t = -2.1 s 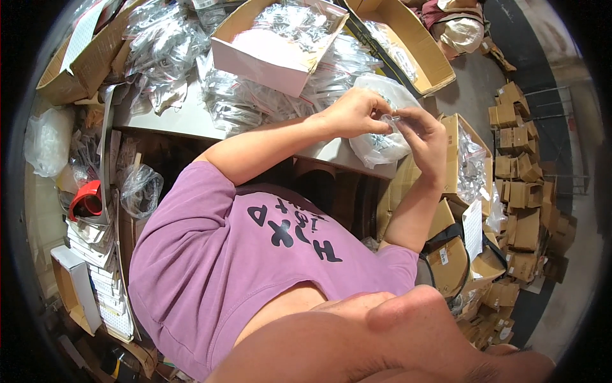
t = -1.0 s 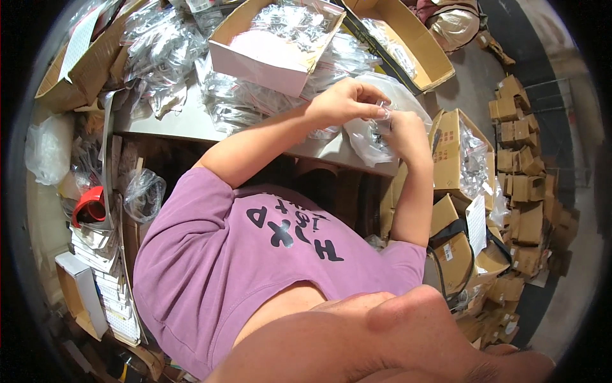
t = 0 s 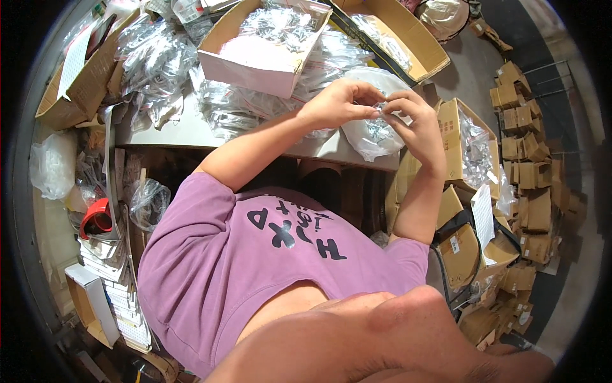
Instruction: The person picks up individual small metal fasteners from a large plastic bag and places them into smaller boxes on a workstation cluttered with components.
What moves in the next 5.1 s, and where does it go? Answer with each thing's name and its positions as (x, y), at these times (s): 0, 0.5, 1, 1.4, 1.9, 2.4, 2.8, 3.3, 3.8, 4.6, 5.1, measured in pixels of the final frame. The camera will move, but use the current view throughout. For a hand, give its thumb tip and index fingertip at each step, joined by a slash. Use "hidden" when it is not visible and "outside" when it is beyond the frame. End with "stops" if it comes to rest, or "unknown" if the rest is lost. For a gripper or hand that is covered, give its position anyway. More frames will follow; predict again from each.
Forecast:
small clear zip bag: (380, 109) (389, 104) (387, 111) (364, 85) hidden hidden hidden hidden hidden hidden hidden
small clear zip bag: hidden hidden hidden hidden hidden (259, 16) (363, 102) (382, 118) (387, 117) (394, 113) (382, 115)
left hand: (378, 118)/(385, 99) (382, 107)/(381, 101) (386, 108)/(383, 110) (379, 74)/(375, 67) (256, 29)/(261, 20) (251, 21)/(248, 17) (349, 102)/(353, 92) (383, 116)/(377, 108) (377, 124)/(369, 112) (391, 128)/(386, 111) (381, 126)/(383, 112)
right hand: (387, 118)/(387, 109) (394, 110)/(396, 106) (387, 114)/(390, 114) (398, 121)/(402, 122) (383, 116)/(382, 110) (385, 112)/(385, 99) (374, 124)/(377, 113) (375, 124)/(374, 115) (395, 114)/(395, 106) (404, 113)/(400, 106) (388, 116)/(385, 105)

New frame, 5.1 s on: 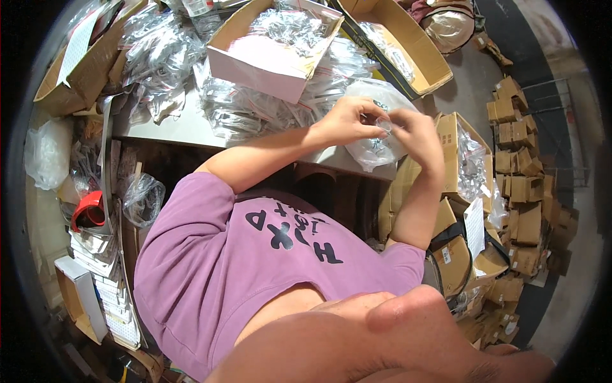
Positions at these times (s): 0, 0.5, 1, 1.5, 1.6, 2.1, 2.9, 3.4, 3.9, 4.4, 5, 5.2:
small clear zip bag: (383, 125) (375, 132) (379, 132) (375, 131) (376, 131) (375, 130) (385, 127) (376, 67) hidden hidden hidden hidden
small clear zip bag: hidden hidden hidden hidden hidden hidden hidden hidden hidden (269, 40) (376, 131) (388, 132)
left hand: (381, 136)/(385, 122) (375, 140)/(379, 124) (377, 141)/(379, 125) (374, 139)/(378, 124) (374, 140)/(378, 124) (374, 140)/(378, 125) (380, 126)/(378, 122) (380, 65)/(380, 56) (259, 53)/(264, 41) (259, 41)/(256, 39) (364, 131)/(392, 124) (381, 136)/(387, 126)
right hand: (389, 126)/(387, 115) (384, 130)/(385, 126) (393, 130)/(395, 124) (383, 136)/(384, 129) (383, 135)/(384, 129) (394, 126)/(393, 119) (387, 132)/(391, 128) (397, 127)/(400, 122) (384, 132)/(385, 116) (378, 138)/(379, 119) (377, 134)/(376, 125) (379, 130)/(381, 122)

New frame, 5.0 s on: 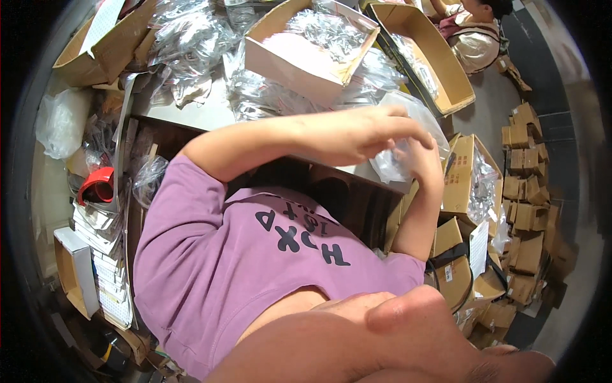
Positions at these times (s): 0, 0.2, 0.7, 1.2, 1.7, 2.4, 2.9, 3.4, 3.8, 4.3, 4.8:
small clear zip bag: (402, 146) (410, 148) (413, 145) (413, 140) (415, 144) (412, 143) (405, 141) (402, 139) (393, 139) (395, 140) (399, 142)
left hand: (390, 145)/(418, 141) (403, 152)/(410, 142) (403, 147)/(408, 143) (405, 137)/(405, 138) (406, 143)/(401, 140) (405, 156)/(402, 144) (403, 157)/(403, 141) (402, 155)/(405, 139) (394, 151)/(403, 138) (394, 151)/(401, 137) (397, 155)/(400, 138)
right hand: (397, 148)/(398, 139) (400, 145)/(402, 137) (414, 144)/(415, 138) (418, 143)/(419, 137) (423, 141)/(425, 134) (420, 140)/(423, 132) (415, 143)/(413, 134) (418, 137)/(416, 128) (396, 148)/(395, 136) (418, 147)/(415, 138) (409, 145)/(406, 135)

